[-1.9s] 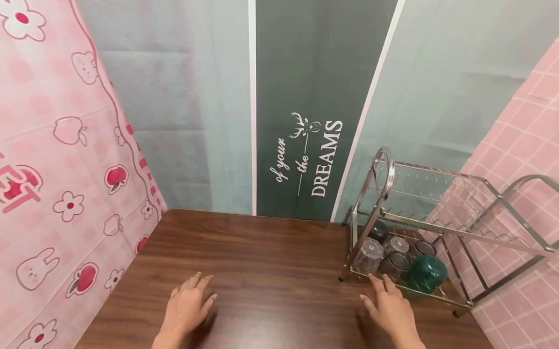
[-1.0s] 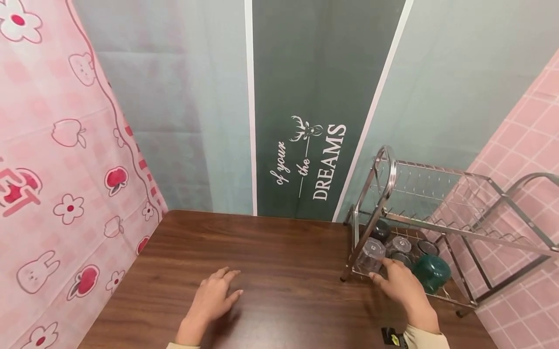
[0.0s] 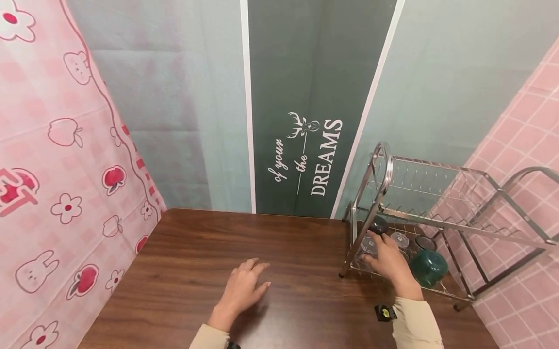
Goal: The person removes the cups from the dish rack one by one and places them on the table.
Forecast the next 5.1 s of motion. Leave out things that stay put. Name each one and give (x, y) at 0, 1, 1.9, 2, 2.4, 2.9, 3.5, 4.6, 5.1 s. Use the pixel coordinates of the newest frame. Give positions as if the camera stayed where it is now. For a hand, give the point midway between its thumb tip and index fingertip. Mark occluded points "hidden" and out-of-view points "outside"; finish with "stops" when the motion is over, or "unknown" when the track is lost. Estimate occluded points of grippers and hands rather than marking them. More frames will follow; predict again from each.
clear faceted cup: (366, 252) (365, 251) (369, 250) (369, 251) (369, 260) (367, 268) (353, 267) (338, 263) (334, 263)
left hand: (274, 277) (286, 271) (290, 262) (291, 264) (295, 264) (307, 265) (318, 264) (330, 262) (327, 263)
right hand: (375, 247) (372, 246) (379, 241) (380, 242) (382, 249) (383, 257) (372, 258) (360, 261) (355, 259)

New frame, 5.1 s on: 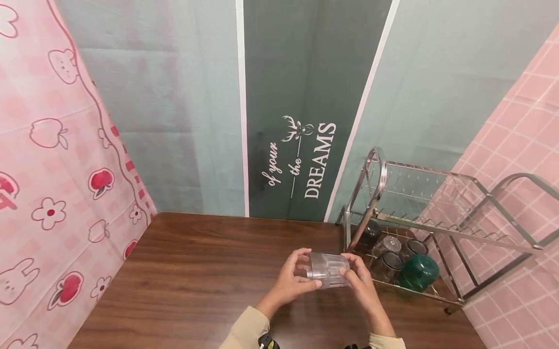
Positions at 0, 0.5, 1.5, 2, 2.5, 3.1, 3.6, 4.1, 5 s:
clear faceted cup: (328, 269) (321, 269) (292, 273) (275, 269) (260, 263) (244, 256) (236, 250) (231, 245) (232, 245)
left hand: (321, 269) (317, 269) (298, 271) (284, 268) (269, 264) (252, 255) (242, 246) (237, 241) (237, 238)
right hand: (349, 265) (345, 264) (368, 279) (381, 274) (389, 267) (395, 266) (393, 264) (393, 261) (392, 255)

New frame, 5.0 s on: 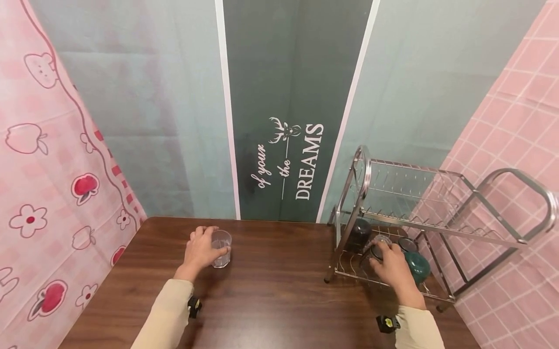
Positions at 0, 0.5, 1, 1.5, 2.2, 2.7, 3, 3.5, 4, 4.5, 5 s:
smoky gray translucent cup: (374, 259) (373, 258) (371, 260) (365, 265) (350, 273) (339, 274) (331, 274) (315, 270) (309, 271) (305, 270) (303, 270)
left hand: (226, 241) (233, 248) (241, 255) (251, 262) (269, 272) (284, 272) (294, 274) (303, 273) (306, 272) (304, 272) (301, 268)
right hand: (382, 254) (381, 252) (377, 259) (370, 264) (355, 273) (347, 274) (343, 272) (336, 270) (329, 270) stops

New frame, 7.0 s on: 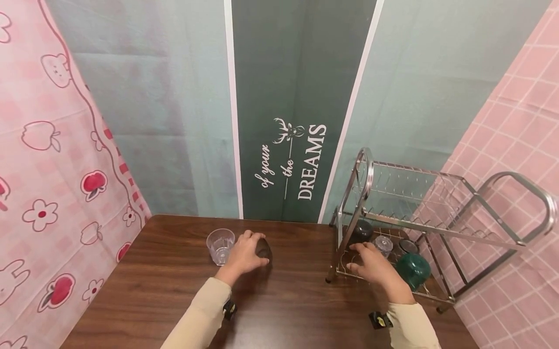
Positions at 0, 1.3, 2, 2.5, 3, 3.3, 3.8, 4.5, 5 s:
smoky gray translucent cup: (261, 252) (254, 244) (254, 243) (254, 242) (253, 241) (253, 241) (249, 246) stops
tall dark brown cup: (361, 233) (361, 233) (358, 230) (357, 230) (357, 229) (357, 231) (356, 240) (354, 257) (351, 261)
left hand: (271, 252) (262, 246) (262, 247) (261, 245) (264, 242) (263, 241) (262, 251) (265, 262) (266, 268)
right hand: (357, 261) (362, 235) (364, 230) (364, 230) (365, 227) (366, 227) (365, 236) (366, 250) (363, 255)

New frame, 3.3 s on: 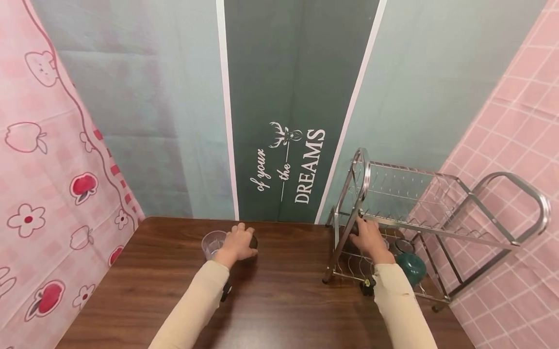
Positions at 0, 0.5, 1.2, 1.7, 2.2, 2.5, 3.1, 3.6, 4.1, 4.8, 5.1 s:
tall dark brown cup: (354, 232) (353, 241) (351, 258) (348, 263) (346, 272) (338, 277) (316, 280) (307, 274) (301, 275) stops
left hand: (260, 243) (258, 253) (261, 265) (263, 271) (270, 276) (278, 280) (285, 281) (287, 275) (287, 271) stops
right hand: (362, 228) (361, 237) (363, 251) (360, 256) (357, 264) (349, 269) (331, 274) (329, 270) (324, 272) stops

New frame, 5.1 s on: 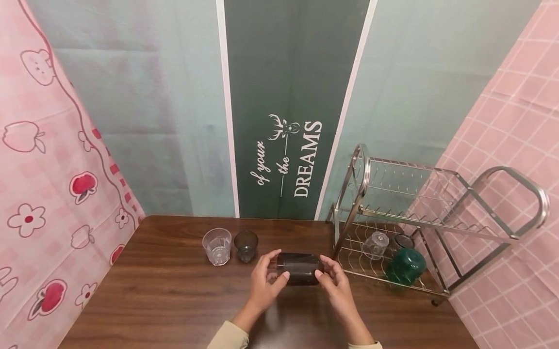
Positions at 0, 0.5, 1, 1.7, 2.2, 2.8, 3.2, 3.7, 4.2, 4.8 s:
tall dark brown cup: (299, 269) (289, 264) (278, 259) (278, 253) (274, 251) (273, 244) stops
left hand: (289, 265) (288, 262) (284, 259) (285, 251) (282, 250) (281, 244) (281, 243) (282, 239) stops
right hand: (325, 267) (322, 282) (331, 281) (358, 265) (367, 249) (378, 241) (377, 238) (376, 240) (378, 243) (379, 238)

